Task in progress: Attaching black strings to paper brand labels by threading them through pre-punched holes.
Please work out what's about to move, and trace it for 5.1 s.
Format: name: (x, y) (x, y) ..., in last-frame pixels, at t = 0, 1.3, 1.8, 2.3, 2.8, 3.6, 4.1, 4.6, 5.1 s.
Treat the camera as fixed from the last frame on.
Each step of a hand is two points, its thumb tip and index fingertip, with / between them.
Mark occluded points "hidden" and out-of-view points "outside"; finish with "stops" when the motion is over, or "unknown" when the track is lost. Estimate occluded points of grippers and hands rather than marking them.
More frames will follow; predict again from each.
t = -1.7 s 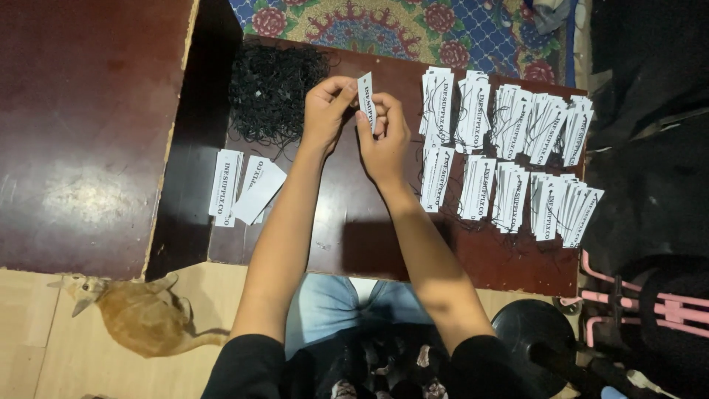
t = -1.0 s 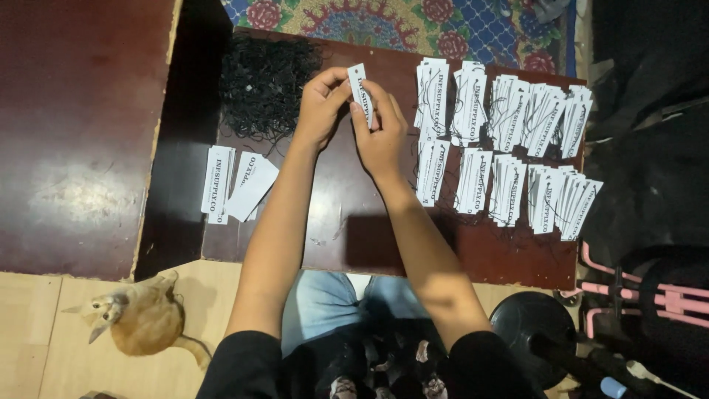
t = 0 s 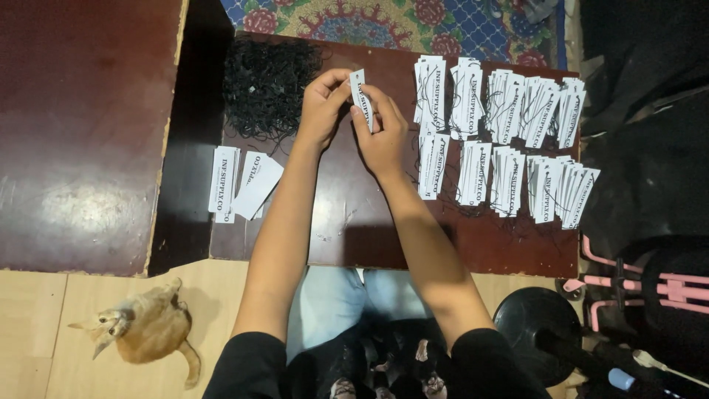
white paper brand label: (361, 100) (370, 102) (367, 112) (358, 114) (366, 119) (345, 93) (338, 87) (352, 87) (371, 91)
left hand: (353, 81)/(358, 77) (359, 84)/(365, 82) (366, 90)/(372, 87) (366, 92)/(370, 87) (371, 98)/(381, 95) (335, 70)/(339, 65) (321, 65)/(324, 59) (344, 68)/(347, 67) (372, 85)/(373, 81)
right hand: (357, 108)/(361, 89) (368, 107)/(367, 82) (376, 100)/(372, 90) (371, 99)/(374, 87) (384, 96)/(381, 94) (383, 114)/(376, 129) (378, 142)/(370, 158) (356, 112)/(368, 118) (367, 97)/(371, 100)

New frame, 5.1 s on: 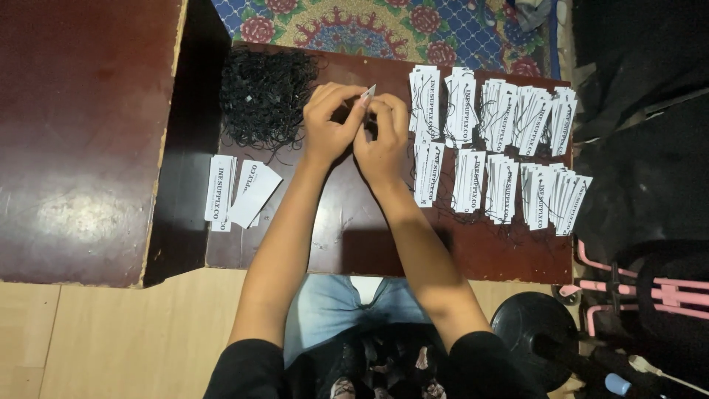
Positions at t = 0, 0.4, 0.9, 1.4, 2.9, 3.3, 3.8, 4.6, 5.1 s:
white paper brand label: (367, 102) (408, 91) (444, 96) (461, 108) stops
thin black string: (363, 115) (373, 120) (406, 125) hidden hidden hidden hidden hidden hidden
thin black string: hidden hidden hidden hidden (366, 116) (349, 116) (340, 118) (353, 119) (353, 118)
left hand: (368, 96)/(368, 92) (340, 87)/(356, 77) (336, 84)/(358, 85) (292, 77)/(310, 63) (339, 74)/(335, 111) (295, 67)/(306, 91) (335, 80)/(329, 81) (357, 102)/(357, 97) (356, 100)/(355, 97)
right hand: (363, 107)/(366, 111) (394, 93)/(407, 101) (427, 102)/(440, 97) (344, 126)/(342, 107) (420, 107)/(415, 107) (367, 108)/(363, 109) (356, 115)/(356, 118) (266, 203)/(258, 196) (267, 202)/(257, 194)

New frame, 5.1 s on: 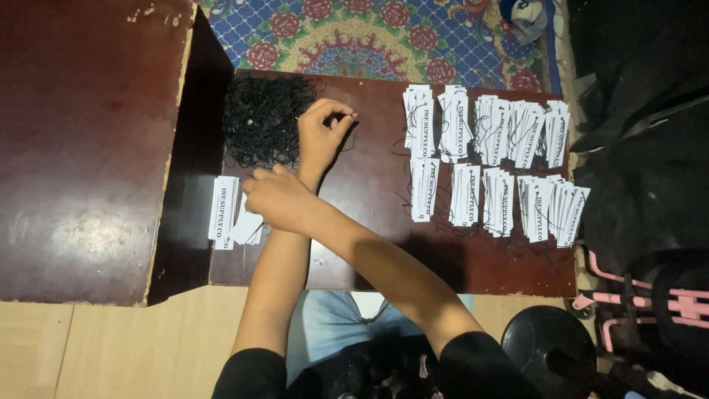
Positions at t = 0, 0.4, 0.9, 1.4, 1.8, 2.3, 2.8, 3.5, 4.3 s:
white paper brand label: (249, 216) (249, 212) (251, 210) (360, 123) stops
right hand: (270, 217)/(260, 210) (257, 203)/(259, 206) (253, 202)/(263, 210) (359, 124)/(376, 100) (362, 141)/(365, 103) (359, 131)/(367, 103) (357, 127)/(368, 103) stops

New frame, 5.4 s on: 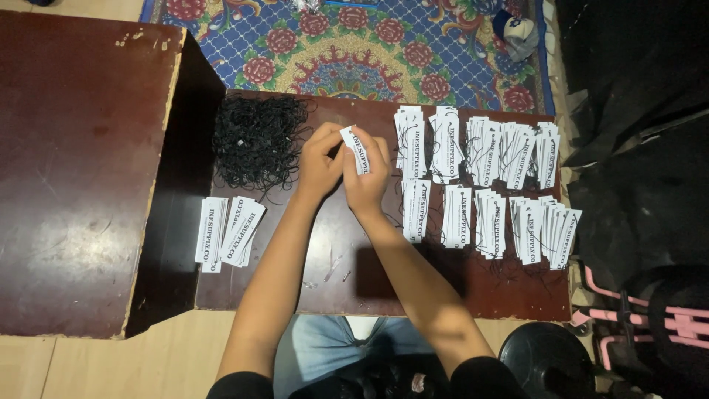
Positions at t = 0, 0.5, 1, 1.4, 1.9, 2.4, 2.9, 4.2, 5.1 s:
white paper brand label: (357, 151) (363, 149) (361, 149) (360, 150) (365, 148) (361, 148) (356, 149) (336, 143) (335, 139)
left hand: (350, 139)/(358, 134) (345, 132)/(359, 133) (350, 137)/(353, 135) (347, 133)/(355, 133) (350, 137)/(354, 139) (349, 135)/(352, 131) (350, 136)/(352, 132) (326, 118)/(326, 124) (328, 118)/(325, 117)
right hand: (349, 148)/(352, 129) (356, 145)/(361, 126) (353, 144)/(358, 126) (356, 144)/(356, 128) (363, 142)/(362, 126) (357, 143)/(358, 125) (352, 145)/(352, 127) (350, 162)/(343, 168) (333, 152)/(343, 144)

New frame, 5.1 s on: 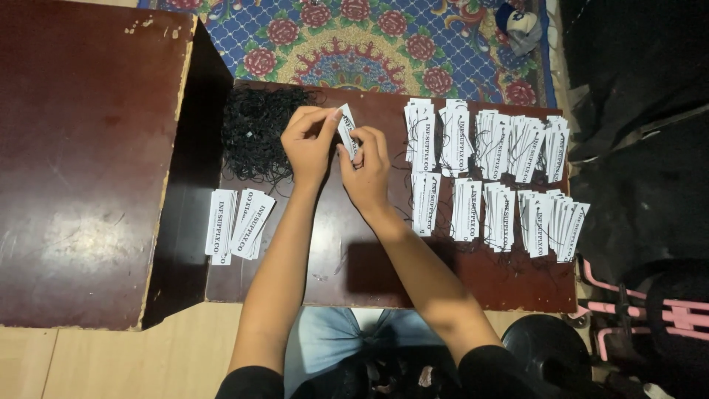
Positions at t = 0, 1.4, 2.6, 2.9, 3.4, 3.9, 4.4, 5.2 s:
white paper brand label: (348, 132) (494, 115) (492, 144) stops
thin black string: (352, 161) (461, 147) hidden hidden hidden hidden hidden hidden
thin black string: hidden hidden (318, 142) (351, 133) (328, 152) (366, 135) (372, 144) (376, 145)
left hand: (339, 111)/(337, 110) (330, 107)/(344, 120) (287, 103)/(311, 118) (349, 122)/(357, 125) (318, 108)/(313, 138) (359, 131)/(364, 137) (373, 138)/(372, 141) (358, 145)/(360, 143)
right hand: (343, 145)/(354, 137) (475, 132)/(492, 124) (326, 164)/(323, 164) (348, 142)/(347, 142) (404, 134)/(395, 131) (386, 130)/(380, 126) (383, 128)/(378, 124) (418, 126)/(409, 116)

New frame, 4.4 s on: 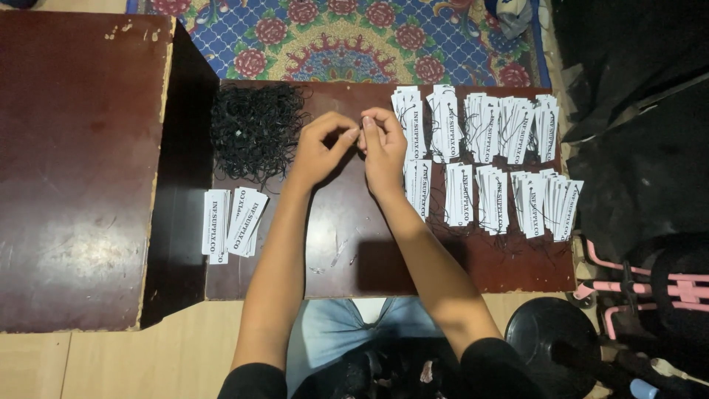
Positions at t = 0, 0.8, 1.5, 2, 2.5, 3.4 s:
thin black string: (359, 135) (364, 136) (374, 125) (373, 134) (375, 135) (331, 125)
left hand: (360, 129)/(358, 132) (347, 137)/(349, 135) (369, 138)/(372, 112) (368, 136)/(377, 140) (378, 149)/(377, 152) (310, 137)/(308, 136)
right hand: (369, 118)/(364, 114) (403, 113)/(394, 104) (398, 113)/(389, 106) (397, 112)/(384, 103) (400, 109)/(381, 107) (341, 146)/(343, 143)

